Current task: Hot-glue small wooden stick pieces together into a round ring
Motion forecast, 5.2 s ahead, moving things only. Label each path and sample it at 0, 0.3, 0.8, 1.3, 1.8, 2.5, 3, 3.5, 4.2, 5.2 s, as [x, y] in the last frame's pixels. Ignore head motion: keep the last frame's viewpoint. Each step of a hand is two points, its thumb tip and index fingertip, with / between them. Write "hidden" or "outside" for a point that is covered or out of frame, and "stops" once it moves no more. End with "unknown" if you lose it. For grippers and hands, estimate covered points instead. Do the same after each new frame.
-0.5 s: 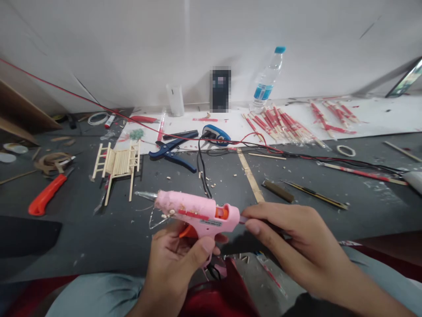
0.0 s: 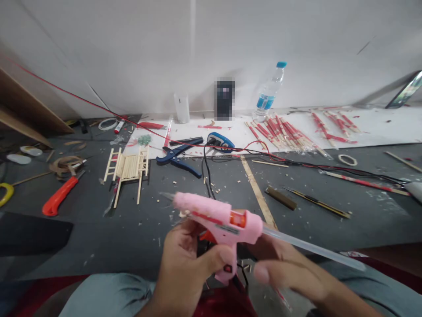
pink hot glue gun: [221, 226] [252, 241] [277, 210] [257, 205] [257, 203] [256, 206] [249, 206] [244, 205] stops
curved arc of glued wooden pieces: [184, 209] [184, 209] [184, 209] [189, 209] [182, 203] [184, 206] [205, 214] [219, 229] [217, 226] [217, 224]
left hand: [245, 254]/[225, 224] [257, 254]/[251, 244] [184, 199]/[190, 197] [187, 207]/[192, 209] [186, 197]/[185, 200] [189, 203]/[188, 201] [205, 214]/[201, 207] [229, 245]/[219, 224] [214, 230]/[216, 230] [220, 228]/[216, 228]
right hand: [250, 271]/[222, 231] [247, 263]/[234, 261] [274, 217]/[263, 216] [252, 213]/[251, 215] [254, 215]/[255, 214] [259, 212]/[259, 214] [262, 203]/[261, 209] [222, 231]/[222, 232] [217, 227]/[217, 234] [215, 223]/[214, 227]

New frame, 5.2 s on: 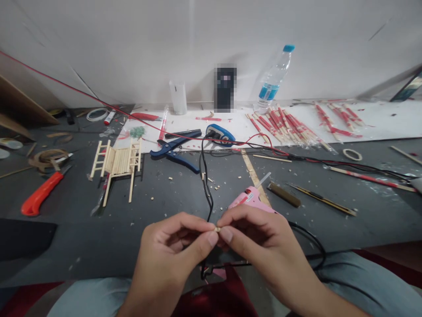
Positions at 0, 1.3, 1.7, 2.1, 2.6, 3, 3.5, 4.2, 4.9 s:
curved arc of glued wooden pieces: [218, 230] [187, 213] [185, 214] [185, 214] [185, 215] [187, 218] [202, 239] [201, 244] [196, 232]
small wooden stick piece: [217, 187] [217, 187] [217, 187] [217, 187] [217, 183] [215, 208] [206, 221] [202, 228] hidden
left hand: [220, 233]/[216, 234] [181, 216]/[188, 216] [175, 193]/[180, 191] [187, 217]/[190, 217] [185, 209]/[184, 210] [188, 208]/[192, 211] [206, 226]/[201, 220] [207, 231]/[202, 229] [199, 213]/[192, 211]
right hand: [215, 229]/[214, 233] [238, 212]/[233, 211] [249, 203]/[243, 208] [224, 182]/[219, 185] [222, 181]/[222, 185] [220, 210]/[221, 213] [210, 227]/[204, 227] [203, 235]/[202, 233] [238, 174]/[234, 174]

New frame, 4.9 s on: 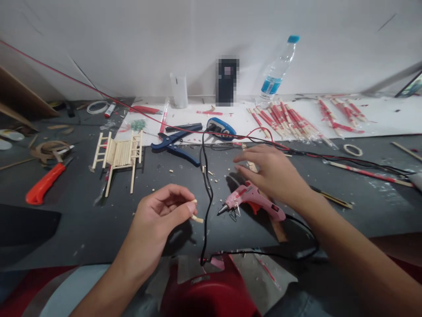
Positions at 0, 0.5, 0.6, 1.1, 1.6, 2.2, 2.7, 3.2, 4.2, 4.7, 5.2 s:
pink hot glue gun: [250, 196] [250, 196] [250, 196] [253, 193] [327, 182] [287, 215] [279, 228] [351, 198] hidden hidden hidden
curved arc of glued wooden pieces: [196, 216] [195, 220] [194, 218] [189, 206] [200, 218] [203, 231] [209, 235] hidden hidden [172, 195] [172, 195]
small wooden stick piece: hidden hidden hidden hidden hidden hidden hidden hidden [196, 204] [193, 215] [197, 215]
left hand: [199, 201]/[192, 199] [203, 205]/[195, 204] [204, 203]/[196, 202] [192, 193]/[185, 189] [202, 202]/[190, 198] [212, 214]/[202, 210] [211, 220]/[203, 214] [216, 178]/[219, 177] [206, 202]/[197, 200] [196, 216]/[186, 215] [199, 217]/[190, 213]
right hand: [238, 166]/[233, 166] [316, 183]/[314, 189] [295, 192]/[292, 196] [259, 205]/[268, 209] [305, 212]/[298, 206] [271, 227]/[259, 234] [267, 241]/[257, 251] [310, 202]/[299, 209] [302, 238]/[282, 249] unknown

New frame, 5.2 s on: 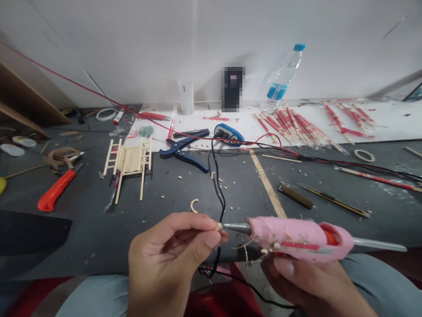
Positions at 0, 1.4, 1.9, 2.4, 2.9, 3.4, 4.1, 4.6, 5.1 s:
pink hot glue gun: hidden [301, 242] [300, 242] [299, 242] [298, 242] [299, 242] [303, 247] [308, 235] [255, 204]
small wooden stick piece: [219, 226] [223, 226] [223, 226] [223, 226] [223, 227] [222, 227] [221, 226] [211, 221] [178, 199]
left hand: [219, 228]/[214, 225] [220, 227]/[219, 227] [220, 228]/[220, 227] [220, 227]/[219, 226] [219, 227]/[221, 228] [219, 224]/[223, 227] [215, 224]/[220, 229] [205, 217]/[207, 221] [176, 198]/[172, 197]

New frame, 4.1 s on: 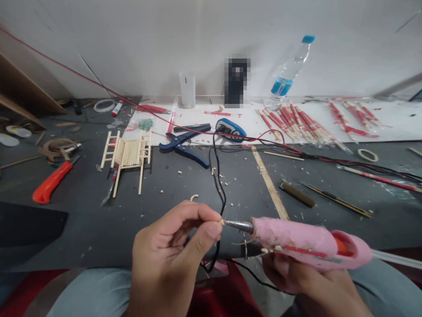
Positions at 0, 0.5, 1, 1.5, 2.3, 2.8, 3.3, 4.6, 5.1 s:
pink hot glue gun: [310, 246] [316, 234] [256, 201] [259, 209] stops
curved arc of glued wooden pieces: [193, 197] [193, 197] [193, 197] [186, 206] hidden hidden hidden [237, 233] [233, 232]
small wooden stick piece: [222, 222] [211, 217] [177, 193] [156, 183] [178, 191] [211, 210] [219, 211] [224, 217] [223, 215]
left hand: [215, 220]/[221, 226] [205, 213]/[208, 217] [176, 192]/[170, 191] [156, 181]/[152, 182] [177, 189]/[174, 190] [208, 204]/[208, 207] [218, 205]/[219, 209] [220, 210]/[226, 219] [220, 208]/[223, 214]
right hand: [267, 251]/[289, 280] [268, 236]/[276, 249] [263, 213]/[257, 205] [201, 203]/[196, 207] [241, 227]/[244, 228] [240, 221]/[241, 215] [233, 208]/[238, 205] [224, 213]/[230, 214] [225, 213]/[231, 212]

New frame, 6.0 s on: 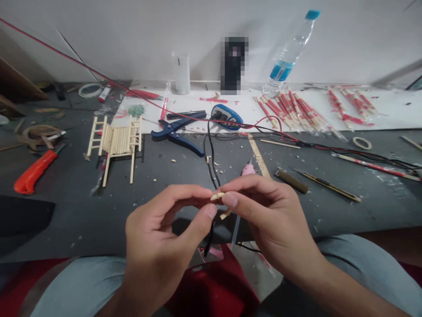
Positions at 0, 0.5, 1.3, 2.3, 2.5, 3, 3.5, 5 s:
curved arc of glued wooden pieces: [223, 205] [223, 206] [220, 204] [226, 187] [221, 190] [203, 194] [129, 170] [172, 183]
pale wooden ring: [361, 143] [361, 143] [361, 143] [361, 143] [361, 143] [361, 143] [361, 143] [391, 106]
left hand: [211, 200]/[211, 196] [210, 194]/[210, 200] [208, 198]/[214, 198] [225, 201]/[211, 188] [219, 196]/[217, 194] [197, 189]/[194, 186] [128, 158]/[125, 154] [172, 172]/[161, 168]
right hand: [217, 196]/[224, 193] [216, 199]/[222, 193] [215, 199]/[219, 196] [228, 178]/[229, 177] [226, 185]/[228, 182] [217, 204]/[226, 185] [278, 165]/[282, 178] [373, 116]/[379, 117]

